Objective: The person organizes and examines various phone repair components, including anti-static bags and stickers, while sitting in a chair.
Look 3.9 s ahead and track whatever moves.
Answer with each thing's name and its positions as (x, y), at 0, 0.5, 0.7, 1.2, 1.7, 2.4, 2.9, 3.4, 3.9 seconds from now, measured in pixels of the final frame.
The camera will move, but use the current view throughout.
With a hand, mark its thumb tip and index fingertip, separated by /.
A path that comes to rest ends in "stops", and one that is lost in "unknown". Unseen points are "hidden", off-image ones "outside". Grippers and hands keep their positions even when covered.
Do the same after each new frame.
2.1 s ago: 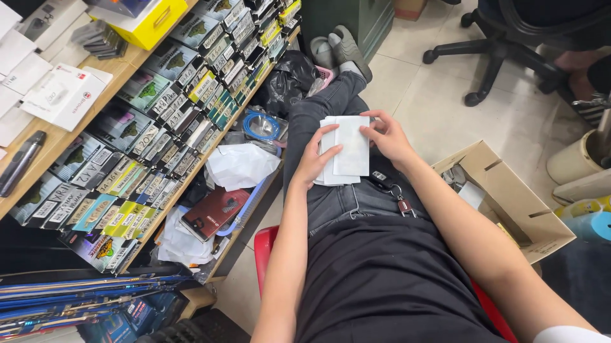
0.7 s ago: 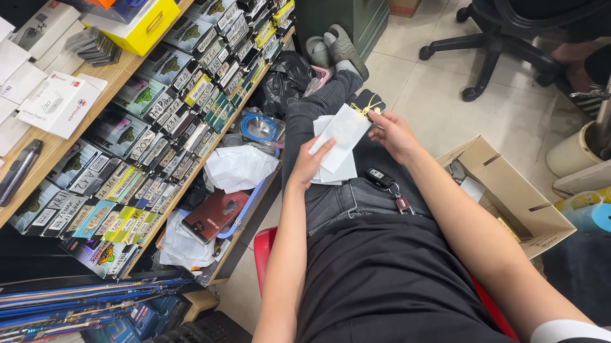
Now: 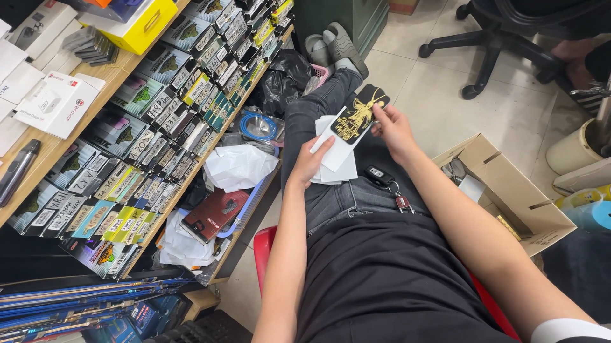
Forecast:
black screen protector with gold figure print: (360, 114) (353, 118) (349, 117) (346, 115) (353, 116) (352, 120) (352, 120) (344, 114) (342, 112)
left hand: (340, 137)/(337, 136) (337, 137)/(336, 135) (335, 136)/(334, 133) (332, 135)/(333, 133) (336, 138)/(337, 137) (338, 139)/(338, 137) (338, 139)/(338, 137) (330, 133)/(332, 132) (327, 134)/(329, 133)
right hand: (374, 104)/(372, 111) (367, 112)/(381, 88) (355, 121)/(352, 95) (351, 124)/(343, 108) (340, 141)/(331, 122) (352, 121)/(351, 97) (354, 117)/(352, 98) (337, 144)/(325, 129) (352, 125)/(342, 129)

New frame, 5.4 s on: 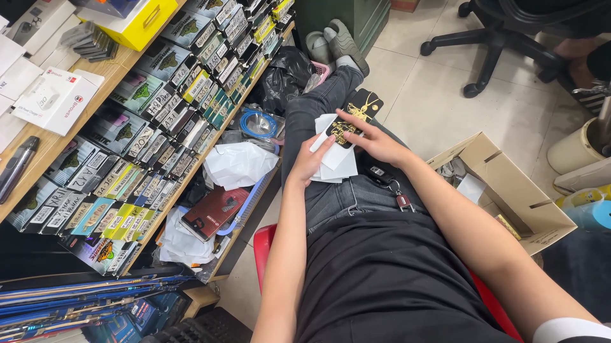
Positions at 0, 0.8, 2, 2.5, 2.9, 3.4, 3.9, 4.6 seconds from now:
black screen protector with gold figure print: (355, 116) (352, 118) (344, 109) (351, 116) (355, 115) (355, 119) (355, 117) (349, 112)
right hand: (343, 134)/(338, 112) (364, 110)/(369, 88) (353, 124)/(343, 130) (355, 121)/(355, 96) (346, 128)/(335, 119) (348, 126)/(349, 97) (349, 124)/(338, 112) (339, 144)/(327, 130)

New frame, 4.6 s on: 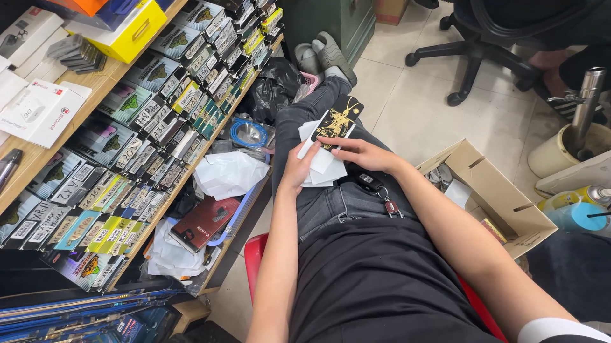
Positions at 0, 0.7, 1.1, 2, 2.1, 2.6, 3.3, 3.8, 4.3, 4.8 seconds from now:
white paper sleeve: (321, 159) (321, 157) (323, 161) (322, 161) (323, 161) (323, 172) (322, 175) (326, 172) stops
black screen protector with gold figure print: (337, 121) (334, 120) (340, 126) (341, 124) (342, 124) (335, 135) (337, 139) (355, 115) (351, 116) (349, 116)
right hand: (329, 152)/(316, 138) (343, 129)/(335, 121) (346, 127)/(349, 100) (356, 118)/(369, 95) (349, 123)/(354, 108) (339, 135)/(338, 126) (341, 138)/(339, 132) (363, 111)/(364, 112) (359, 113)/(361, 111) (356, 115)/(358, 110)

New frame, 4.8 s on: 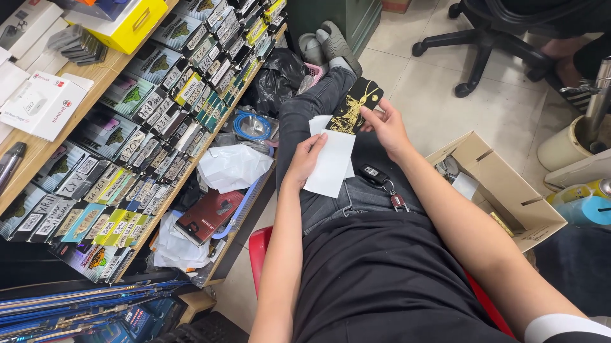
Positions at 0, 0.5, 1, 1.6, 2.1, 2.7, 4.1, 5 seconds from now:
white paper sleeve: (329, 164) (331, 164) (330, 165) (328, 166) (397, 103) (468, 195) hidden (468, 186)
stack of white paper sleeves: (320, 126) (320, 126) (320, 126) (320, 126) (334, 148) (341, 148) (335, 149) (322, 168)
left hand: (328, 136)/(333, 141) (328, 138)/(333, 142) (330, 137)/(336, 140) (326, 134)/(333, 137) (322, 134)/(335, 144) (324, 136)/(337, 142) (330, 146)/(337, 136) (339, 144)/(332, 129)
right hand: (361, 107)/(363, 102) (361, 108)/(364, 103) (351, 124)/(361, 93) (337, 146)/(334, 133) (421, 95)/(424, 84) (487, 200)/(492, 200) (367, 113)/(366, 109) (357, 120)/(357, 109)

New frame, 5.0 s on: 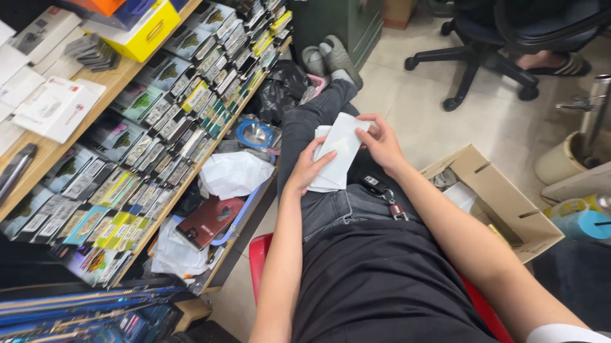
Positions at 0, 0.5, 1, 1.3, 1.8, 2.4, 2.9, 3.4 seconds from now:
stack of white paper sleeves: (325, 171) (337, 138) stops
white paper sleeve: (342, 147) (343, 156) (344, 154) (342, 153) (337, 147) (333, 165) (331, 165) (324, 154)
black screen protector with gold logo: hidden hidden (372, 121) (366, 115) (403, 105) (358, 130) (354, 129) (351, 121)
left hand: (339, 153)/(333, 138) (342, 160)/(339, 148) (341, 159)/(338, 148) (340, 150)/(338, 146) (330, 146)/(330, 143) (335, 147)/(336, 145) (333, 148)/(333, 145) (327, 147)/(330, 143)
right hand: (357, 130)/(357, 119) (357, 130)/(353, 134) (378, 112)/(374, 119) (361, 121)/(360, 129) (421, 96)/(414, 107) (366, 116)/(366, 126) (370, 118)/(385, 100) (337, 151)/(325, 140)

